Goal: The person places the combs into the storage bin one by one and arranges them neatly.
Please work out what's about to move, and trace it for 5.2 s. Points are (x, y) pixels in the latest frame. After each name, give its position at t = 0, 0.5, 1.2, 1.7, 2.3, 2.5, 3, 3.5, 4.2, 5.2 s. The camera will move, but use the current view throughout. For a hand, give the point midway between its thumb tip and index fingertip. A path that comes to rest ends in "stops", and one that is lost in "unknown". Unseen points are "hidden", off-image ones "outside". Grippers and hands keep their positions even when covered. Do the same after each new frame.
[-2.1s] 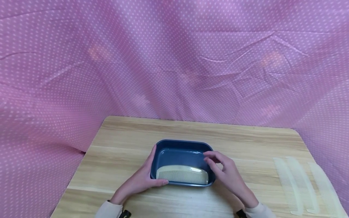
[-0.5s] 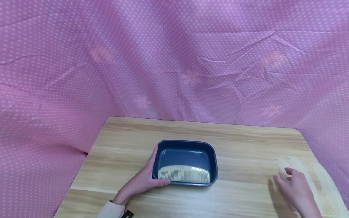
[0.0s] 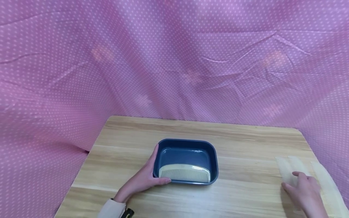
translucent cream comb: (288, 178) (288, 181) (272, 177) (262, 164) (240, 156) (230, 155) (207, 155) (188, 167) (183, 172) (184, 173)
right hand: (287, 178) (284, 178) (271, 168) (263, 159) (243, 151) (235, 150) (214, 148) (194, 156) (186, 166) (191, 157)

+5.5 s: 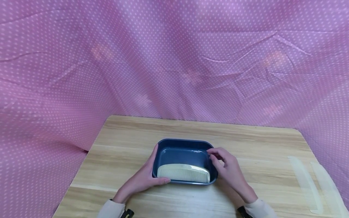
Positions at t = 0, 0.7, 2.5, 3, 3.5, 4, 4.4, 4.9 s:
translucent cream comb: (306, 183) (306, 183) (306, 183) (300, 182) (297, 182) (291, 177) (281, 170) (264, 164)
right hand: (207, 155) (252, 153) unknown

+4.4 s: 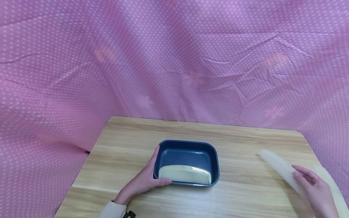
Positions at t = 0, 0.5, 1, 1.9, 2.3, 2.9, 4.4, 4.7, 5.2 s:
translucent cream comb: (284, 171) (266, 166) (245, 160) (214, 160) (201, 163) (186, 172) stops
right hand: (288, 168) (270, 162) (251, 156) (220, 154) (206, 157) (190, 163) (192, 161) (202, 156) (236, 147)

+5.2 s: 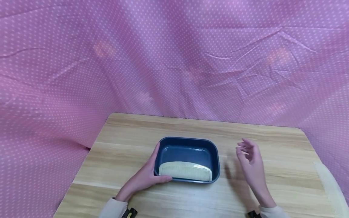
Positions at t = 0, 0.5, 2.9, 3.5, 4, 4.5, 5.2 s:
translucent cream comb: (332, 190) (332, 190) hidden hidden (294, 164) (274, 155) (239, 150)
right hand: (236, 144) (269, 149) unknown

